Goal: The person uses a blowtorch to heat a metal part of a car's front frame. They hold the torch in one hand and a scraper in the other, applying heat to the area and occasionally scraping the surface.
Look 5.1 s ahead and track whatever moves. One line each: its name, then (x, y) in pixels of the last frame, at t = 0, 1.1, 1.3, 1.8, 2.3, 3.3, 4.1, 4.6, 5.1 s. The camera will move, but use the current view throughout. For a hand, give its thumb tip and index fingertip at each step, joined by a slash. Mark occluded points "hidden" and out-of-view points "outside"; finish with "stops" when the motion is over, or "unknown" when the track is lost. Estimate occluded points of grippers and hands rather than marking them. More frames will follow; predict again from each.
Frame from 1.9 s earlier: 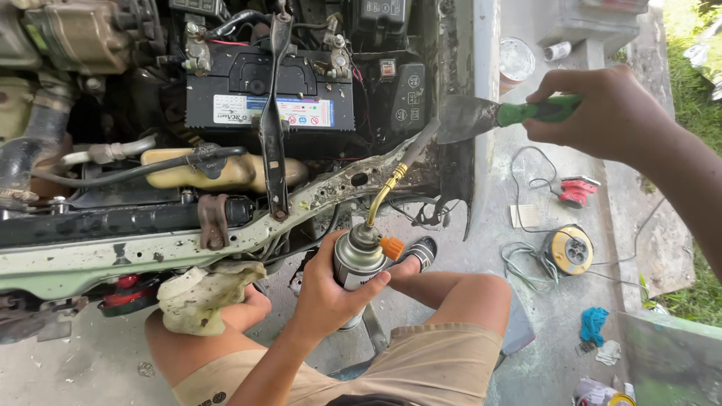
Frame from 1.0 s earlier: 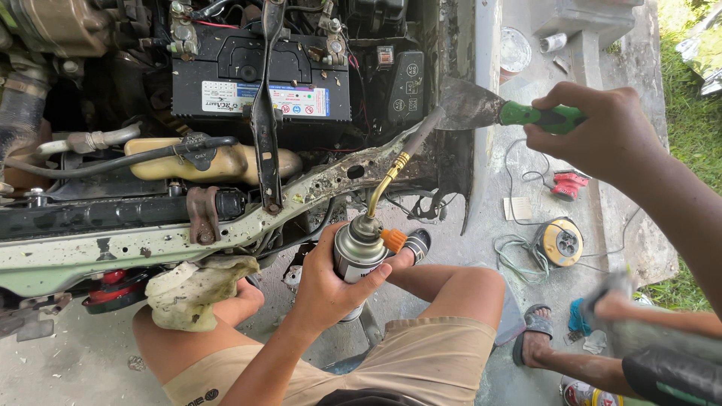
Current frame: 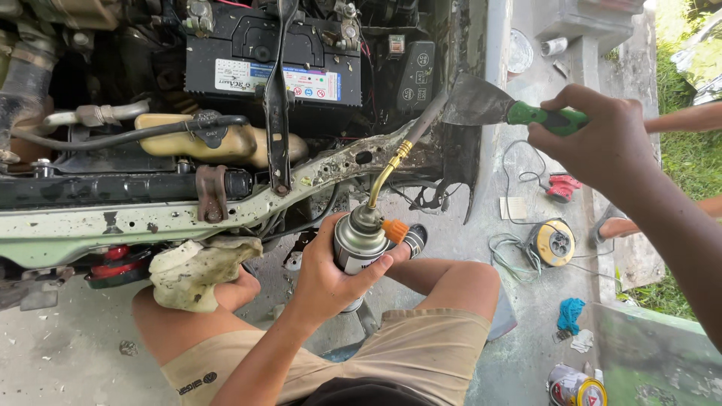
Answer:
gas canister blowtorch with brass nozzle: (363, 231) (364, 240) (372, 238) (375, 253) (361, 256) (356, 270) (363, 276) (366, 278) (358, 278)
green-handled metal scraper: (514, 112) (508, 120) (504, 133) (486, 150) (483, 152) (471, 164) stops
left hand: (387, 260)/(360, 224) (393, 272)/(360, 231) (402, 275)/(368, 232) (410, 286)/(373, 245) (396, 287)/(360, 246) (383, 304)/(350, 257) (389, 314)/(358, 263) (392, 316)/(361, 266) (384, 317)/(353, 266)
right hand: (538, 128)/(546, 118) (519, 138)/(533, 131) (516, 154)/(530, 146) (486, 179)/(489, 166) (479, 177)/(487, 164) (463, 191)/(471, 180) (466, 194)/(479, 182) stops

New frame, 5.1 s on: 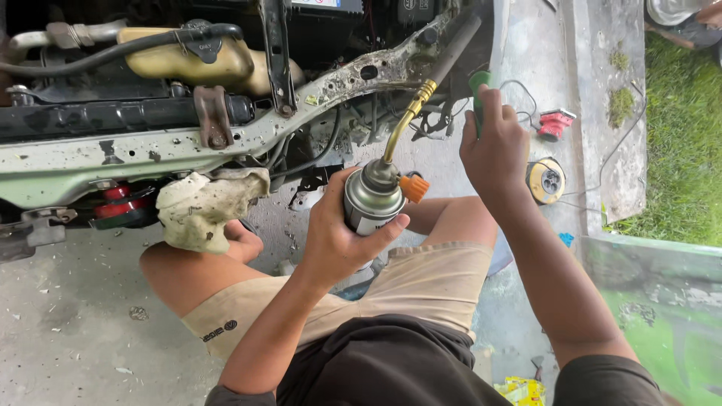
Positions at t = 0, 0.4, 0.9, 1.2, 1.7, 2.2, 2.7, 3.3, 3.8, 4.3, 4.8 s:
gas canister blowtorch with brass nozzle: (376, 187) (379, 185) (375, 188) (371, 191) (374, 191) (378, 204) (373, 202) (378, 212) (376, 222) (371, 220) (374, 216)
green-handled metal scraper: (481, 80) (484, 82) (481, 70) (479, 72) (467, 92) (455, 90) (454, 92) (456, 96) (460, 93) (456, 101) (472, 92)
left hand: (405, 222)/(368, 177) (406, 223)/(371, 176) (400, 222)/(369, 177) (400, 227)/(364, 182) (403, 226)/(367, 182) (404, 236)/(368, 188) (401, 234)/(366, 187) (405, 247)/(371, 200) (404, 256)/(368, 205) (401, 254)/(366, 206) (403, 249)/(369, 200)
right hand: (470, 115)/(481, 95) (475, 117)/(484, 99) (476, 106)/(484, 90) (471, 108)/(482, 91) (455, 121)/(466, 104) (441, 125)/(452, 101) (438, 123)/(450, 104) (439, 128)/(449, 110) (450, 124)/(461, 109) (443, 135)/(455, 109) (465, 125)/(476, 105)

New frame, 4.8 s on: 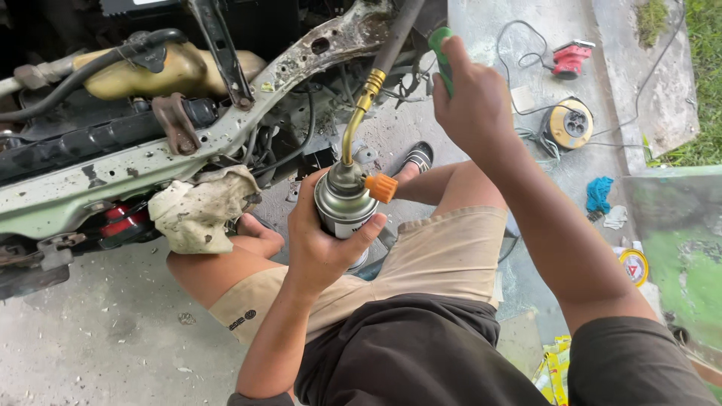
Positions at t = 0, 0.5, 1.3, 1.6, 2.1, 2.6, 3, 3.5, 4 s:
gas canister blowtorch with brass nozzle: (345, 191) (344, 191) (347, 185) (346, 183) (352, 175) (350, 175) (346, 165) (339, 167) (359, 130)
green-handled metal scraper: (439, 39) (438, 41) (440, 27) (443, 39) (441, 38) (439, 48) (447, 128) (440, 118) (391, 175)
left hand: (380, 219)/(339, 176) (377, 217)/(338, 176) (380, 213)/(337, 170) (378, 210)/(338, 171) (386, 202)/(343, 160) (383, 203)/(341, 162) (380, 184)/(340, 149) (372, 185)/(335, 155) (389, 145)/(359, 117)
right hand: (439, 78)/(446, 53) (440, 79)/(445, 51) (444, 67)/(447, 33) (447, 79)/(455, 50) (446, 81)/(450, 50) (439, 90)/(445, 60) (451, 163)/(465, 135) (454, 150)/(458, 130) (398, 189)/(396, 185)

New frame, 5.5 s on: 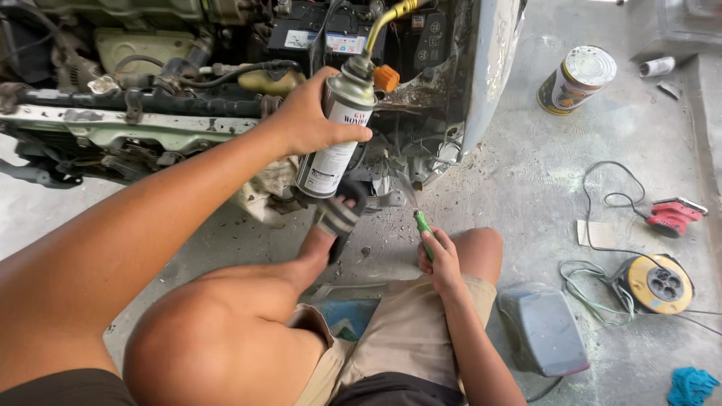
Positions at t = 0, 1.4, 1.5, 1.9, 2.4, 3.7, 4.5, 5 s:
gas canister blowtorch with brass nozzle: (347, 107) (383, 147) (386, 154) (397, 151) (397, 152) (395, 152) stops
green-handled metal scraper: (420, 219) (500, 138) (508, 148) (492, 153) (482, 79) (592, 47) (547, 51) (527, 45)
left hand: (368, 135)/(349, 95) (395, 163)/(387, 145) (396, 167)/(390, 151) (404, 171)/(400, 146) (398, 170)/(393, 152) (396, 168)/(390, 149) stops
right hand: (424, 232)/(424, 237) (497, 167)/(508, 153) (503, 181)/(516, 165) (497, 180)/(528, 171) (479, 108)/(502, 81) (606, 30)/(602, 24) (553, 39)/(565, 34) (526, 34)/(549, 17)

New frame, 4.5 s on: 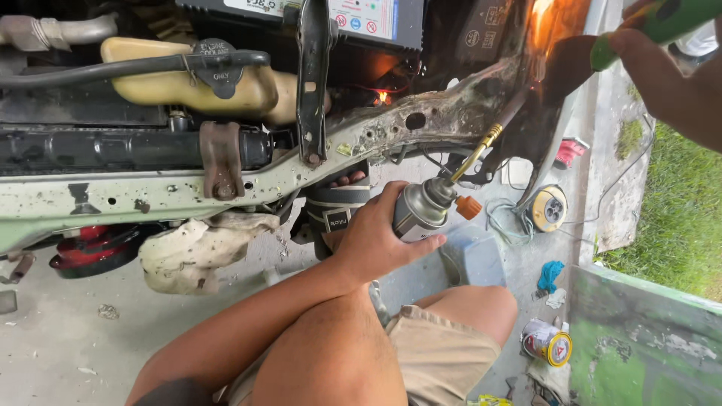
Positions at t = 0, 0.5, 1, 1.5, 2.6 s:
gas canister blowtorch with brass nozzle: (426, 204) (420, 205) (416, 210) (420, 213) (416, 216)
green-handled metal scraper: (605, 51) (597, 47) (502, 60) (400, 73) hidden
right hand: (622, 38)/(635, 33) (603, 31)/(643, 14) unknown

